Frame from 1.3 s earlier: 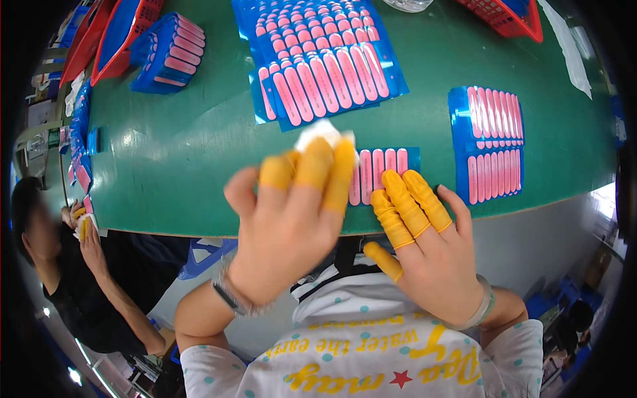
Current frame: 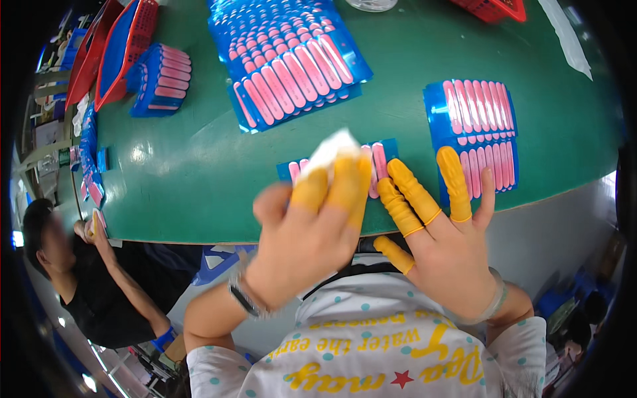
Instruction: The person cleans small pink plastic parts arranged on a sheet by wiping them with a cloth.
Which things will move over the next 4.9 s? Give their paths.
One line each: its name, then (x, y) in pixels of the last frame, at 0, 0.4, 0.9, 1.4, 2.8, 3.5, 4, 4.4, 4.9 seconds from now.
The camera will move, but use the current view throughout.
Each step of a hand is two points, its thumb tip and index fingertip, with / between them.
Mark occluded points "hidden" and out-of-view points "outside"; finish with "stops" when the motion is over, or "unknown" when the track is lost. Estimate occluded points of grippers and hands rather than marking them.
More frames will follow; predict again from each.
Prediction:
crumpled white cloth: (331, 152) (341, 189) (341, 197) (344, 187) (316, 207) (250, 176) (253, 174) (265, 157) (293, 155)
blue sheet of pink strips: (338, 171) (340, 170) (338, 171) (338, 169) (345, 178) (484, 107) (475, 107) stops
blue sheet of pink strips: (297, 82) (297, 82) (297, 82) (297, 82) (297, 82) (297, 82) (297, 82) (310, 114) (320, 186)
left hand: (333, 216)/(354, 174) (341, 236)/(360, 199) (337, 243)/(358, 212) (338, 235)/(366, 203) (312, 253)/(332, 238) (253, 213)/(253, 191) (259, 210)/(257, 192) (262, 199)/(259, 166) (292, 207)/(300, 181)
right hand: (389, 241)/(391, 190) (395, 236)/(399, 182) (390, 242)/(400, 185) (391, 242)/(400, 185) (402, 239)/(411, 183) (528, 157)/(515, 130) (346, 174)/(345, 99) (356, 217)/(366, 137) (346, 259)/(343, 197)

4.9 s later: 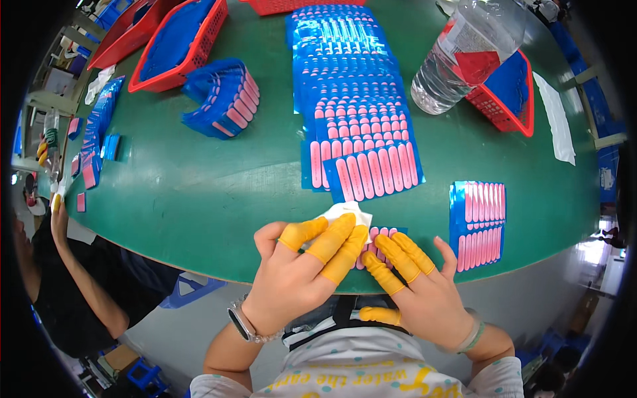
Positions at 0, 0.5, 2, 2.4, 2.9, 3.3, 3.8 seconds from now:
crumpled white cloth: (346, 218) (339, 203) (329, 235) (339, 222) (339, 246) (345, 267) (346, 263)
left hand: (333, 261)/(351, 241) (330, 262)/(347, 243) (331, 268)/(352, 244) (337, 277)/(352, 251) (334, 293)/(351, 269) (342, 302)/(359, 281) (343, 303)/(358, 278)
right hand: (366, 310)/(373, 259) (368, 303)/(373, 257) (361, 304)/(369, 257) (377, 304)/(392, 258) (379, 303)/(391, 256) (378, 303)/(391, 256) (378, 309)/(394, 257)

